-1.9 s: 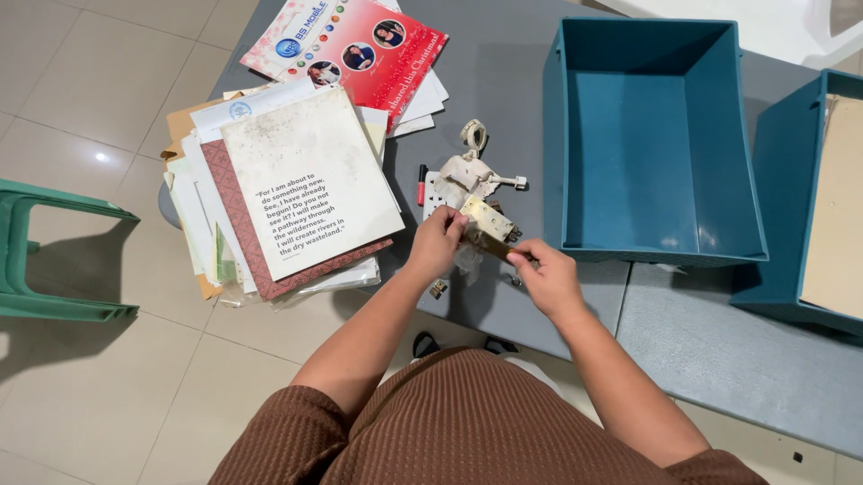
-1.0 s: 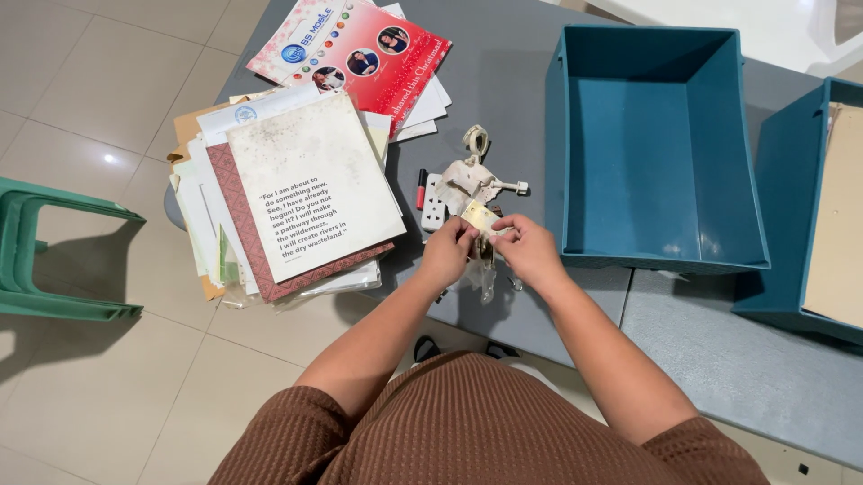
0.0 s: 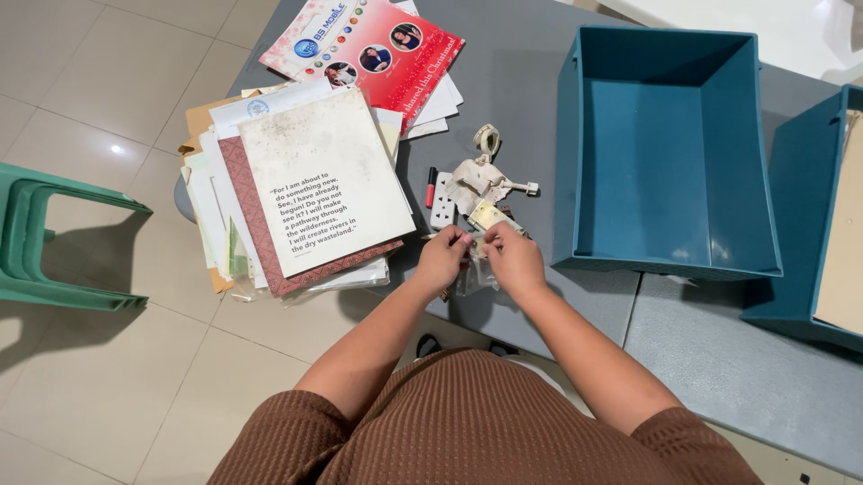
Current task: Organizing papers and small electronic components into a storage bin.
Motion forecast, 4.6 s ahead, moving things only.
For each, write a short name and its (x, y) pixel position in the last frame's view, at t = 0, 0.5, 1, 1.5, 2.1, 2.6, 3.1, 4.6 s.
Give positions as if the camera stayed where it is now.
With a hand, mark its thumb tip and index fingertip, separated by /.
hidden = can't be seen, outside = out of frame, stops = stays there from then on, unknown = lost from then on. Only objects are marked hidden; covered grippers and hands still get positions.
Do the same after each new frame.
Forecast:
clear plastic bag: (476, 273) (478, 275) (487, 273) (485, 276) (494, 283) (512, 279) (513, 297) (498, 316)
left hand: (469, 236)/(469, 243) (468, 239)/(467, 246) (474, 243)/(473, 247) (482, 255)/(475, 252) (478, 271)/(470, 263) (496, 270)/(494, 251) (505, 283)/(505, 275) (482, 303)/(474, 302)
right hand: (486, 248)/(488, 238) (484, 254)/(477, 237) (490, 255)/(497, 248) (499, 245)/(506, 238) (493, 258)/(497, 243) (504, 249)/(507, 241) (511, 267)/(514, 241) (492, 291)/(488, 272)

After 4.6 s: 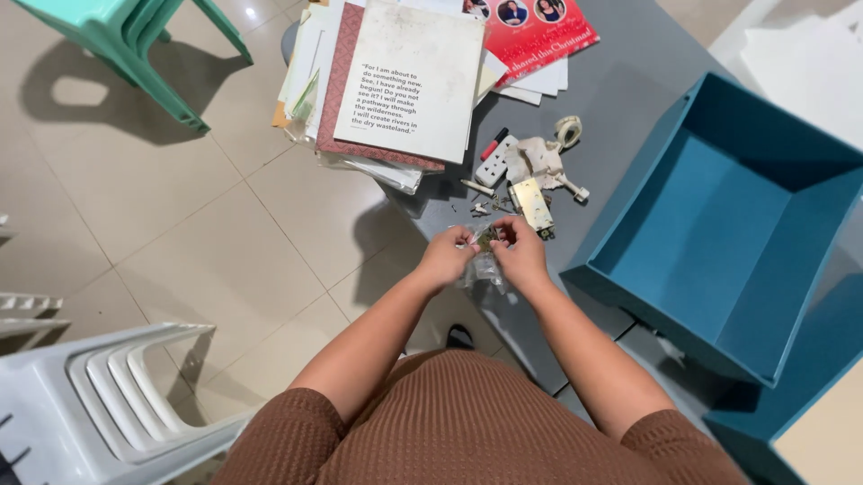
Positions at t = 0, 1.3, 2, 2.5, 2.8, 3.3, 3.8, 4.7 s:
clear plastic bag: (483, 268) (488, 258) (490, 250) (481, 245) (475, 250) (482, 248) (486, 252) (497, 252)
brass hinge: (531, 205) (521, 212) (499, 229) (490, 224) (488, 225) (485, 226) (483, 232) hidden
left hand: (477, 247)/(471, 244) (471, 244)/(462, 244) (470, 231)/(461, 230) (472, 222)/(466, 224) (478, 223)/(471, 226) (468, 232)/(466, 236) (481, 232)/(479, 243) (476, 237)/(474, 250)
right hand: (492, 243)/(498, 225) (535, 225)/(544, 222) (519, 235)/(525, 230) (500, 219)/(509, 210) (484, 216)/(488, 201) (497, 228)/(495, 231) (493, 228)/(494, 229) (529, 236)/(532, 210)

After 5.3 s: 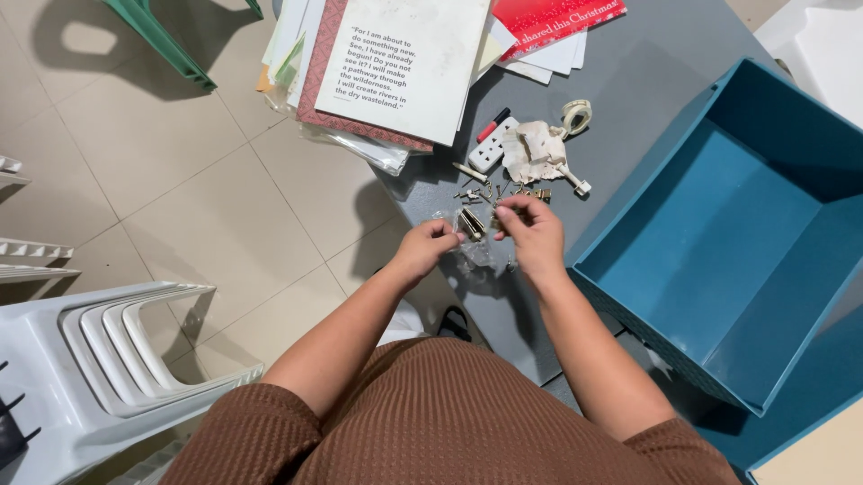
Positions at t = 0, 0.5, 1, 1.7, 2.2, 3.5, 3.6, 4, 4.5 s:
clear plastic bag: (479, 247) (469, 250) (465, 253) (474, 249) (478, 248) (462, 251) (463, 250) (474, 247) (458, 250)
small brass latch: (500, 220) (472, 227) (463, 234) hidden hidden hidden hidden hidden hidden
bunch of small brass fittings and screws: (533, 194) (533, 194) (533, 194) (533, 194) (533, 194) (533, 194) (533, 194) (533, 194) (514, 198)
metal screw hook: hidden hidden hidden (498, 224) (515, 217) hidden hidden hidden hidden
left hand: (461, 237)/(453, 244) (463, 238)/(454, 244) (453, 237)/(447, 249) (455, 246)/(446, 253) (456, 245)/(446, 254) (450, 249)/(448, 256) (451, 248)/(448, 255) (454, 242)/(452, 247) (447, 255)/(441, 265)
right hand: (505, 208)/(504, 202) (478, 230)/(470, 212) (468, 242)/(461, 217) (499, 237)/(492, 212) (516, 224)/(519, 215) (468, 257)/(460, 241) (466, 252)/(459, 240) (497, 217)/(498, 194) (490, 225)/(494, 203)

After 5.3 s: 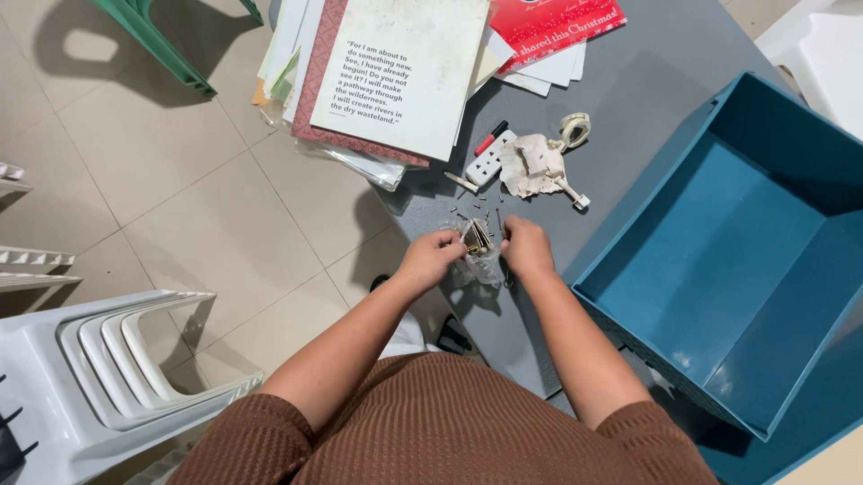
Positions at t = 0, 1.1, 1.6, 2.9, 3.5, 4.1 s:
clear plastic bag: (480, 255) (476, 261) (472, 261) (453, 261) (412, 252) (436, 244)
bunch of small brass fittings and screws: (511, 234) (482, 239) (481, 244) hidden hidden hidden
crumpled beige paper wrapper: (531, 166) (531, 166) (531, 166) (525, 174) stops
left hand: (462, 248)/(459, 257) (464, 244)/(464, 254) (461, 245)/(463, 255) (434, 257)/(426, 269) (389, 241)/(392, 250) (415, 232)/(419, 242)
right hand: (506, 241)/(508, 231) (481, 241)/(484, 236) (482, 242)/(484, 234) (478, 236)/(487, 204) (467, 245)/(460, 229) (468, 236)/(462, 212)

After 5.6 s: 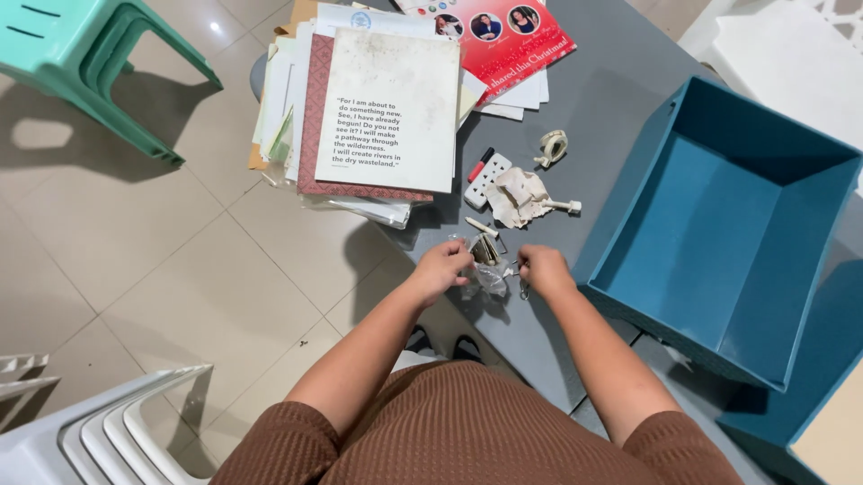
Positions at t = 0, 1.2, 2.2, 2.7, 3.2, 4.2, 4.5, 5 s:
clear plastic bag: (487, 264) (487, 264) (483, 259) (474, 258) (467, 260) (489, 267) stops
bunch of loose screws: (516, 264) (498, 238) hidden hidden hidden hidden hidden hidden
left hand: (472, 257)/(465, 263) (475, 251)/(478, 254) (467, 253)/(461, 261) (470, 250)/(464, 258) (449, 251)/(456, 253) (472, 259)/(464, 263) stops
right hand: (527, 271)/(523, 260) (504, 238)/(499, 229) (509, 237)/(510, 226) (489, 267)/(471, 243) (497, 245)/(490, 226) (515, 280)/(516, 250) (503, 287)/(506, 248) (511, 278)/(507, 273)

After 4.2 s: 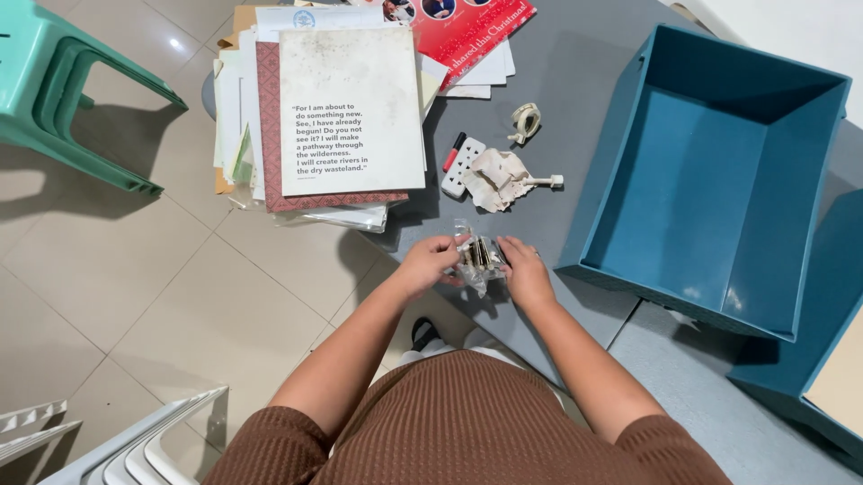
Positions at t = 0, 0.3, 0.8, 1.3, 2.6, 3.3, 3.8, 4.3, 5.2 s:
right hand: (507, 268)/(502, 238) (495, 278)/(491, 238) (502, 266)/(497, 262) (509, 239)/(510, 229) (496, 277)/(494, 253) (501, 264)/(496, 256) (483, 247)/(482, 236) (515, 268)/(514, 259) (499, 245)/(494, 254)

